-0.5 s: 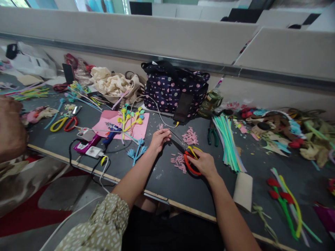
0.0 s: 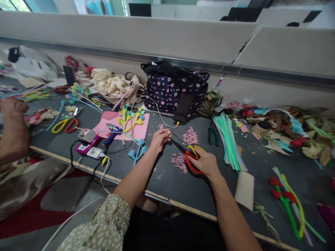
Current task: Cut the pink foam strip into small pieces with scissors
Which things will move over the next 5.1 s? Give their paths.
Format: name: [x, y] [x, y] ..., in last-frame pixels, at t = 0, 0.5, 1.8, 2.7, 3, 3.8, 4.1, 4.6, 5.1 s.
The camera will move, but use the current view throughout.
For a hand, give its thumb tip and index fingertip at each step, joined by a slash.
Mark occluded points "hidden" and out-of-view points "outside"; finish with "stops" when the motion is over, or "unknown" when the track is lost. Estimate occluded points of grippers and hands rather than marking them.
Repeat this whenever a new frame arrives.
red and yellow scissors: [188, 152] [189, 152] [191, 148] [199, 147] stops
blue pipe-cleaner flower sprig: [138, 151] [138, 151] [138, 151] [138, 151] [138, 151] [140, 154] [143, 153] [149, 124] [135, 101]
left hand: [171, 131]/[169, 131] [172, 132]/[169, 131] [166, 128]/[164, 127] [180, 143]/[181, 143] [182, 141]/[182, 143] [143, 162]/[136, 165] [141, 162]/[136, 165] [151, 135]/[149, 137] [139, 114]/[139, 114]
right hand: [189, 155]/[190, 150] [189, 155]/[191, 150] [192, 151]/[197, 146] [197, 147]/[203, 146] stops

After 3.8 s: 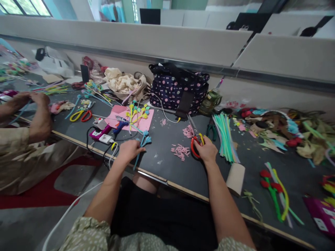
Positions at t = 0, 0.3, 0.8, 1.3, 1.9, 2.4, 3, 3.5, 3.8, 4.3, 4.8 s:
red and yellow scissors: [196, 138] [196, 138] [197, 138] [196, 138] [195, 137] [195, 137] [194, 137] [203, 135] stops
blue pipe-cleaner flower sprig: [143, 142] [146, 142] [153, 116] [142, 96] [142, 109] [145, 110] [149, 111] [149, 115] stops
left hand: [146, 149]/[140, 151] [144, 148]/[140, 151] [154, 124]/[153, 127] [145, 107]/[145, 107] [144, 110]/[144, 109] unknown
right hand: [194, 140]/[199, 140] [195, 140]/[199, 141] [195, 140]/[200, 141] [194, 140]/[199, 140] [194, 140]/[200, 139] [194, 140]/[199, 140] [193, 140]/[198, 140] [201, 137]/[203, 137] stops

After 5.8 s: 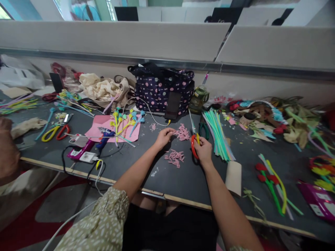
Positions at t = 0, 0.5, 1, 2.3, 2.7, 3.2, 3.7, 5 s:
red and yellow scissors: [195, 136] [182, 144] [183, 144] [182, 146] stops
small pink foam piece: [174, 132] [165, 127] [165, 127] [163, 129] [164, 129] [164, 128] [163, 129] [161, 128]
left hand: [174, 133]/[176, 132] [166, 127]/[165, 126] [165, 126]/[164, 125] [166, 127]/[164, 126] [166, 127]/[163, 127] [166, 127]/[163, 127] [165, 128]/[163, 127] [161, 128]/[161, 126]
right hand: [192, 140]/[193, 140] [182, 146]/[185, 141] [183, 147]/[186, 141] [181, 149]/[183, 144] [180, 149]/[182, 144] [181, 149]/[182, 145] [180, 149]/[182, 146] [180, 148]/[184, 143]

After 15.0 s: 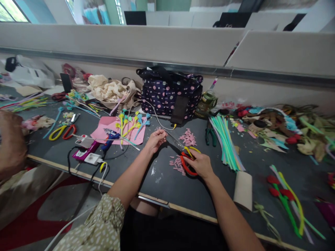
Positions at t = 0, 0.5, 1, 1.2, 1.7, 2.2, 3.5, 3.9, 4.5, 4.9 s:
red and yellow scissors: [185, 153] [187, 150] [185, 151] [185, 151] [185, 152] [185, 152] [184, 151] [186, 150] [187, 150] [192, 147]
right hand: [185, 156]/[185, 151] [185, 155]/[189, 147] [185, 155]/[189, 148] [185, 155]/[188, 148] [185, 155]/[188, 149] [185, 155]/[188, 149] [185, 155]/[187, 148] [185, 155]/[189, 147] [187, 154]/[190, 148] [192, 149]/[196, 146]

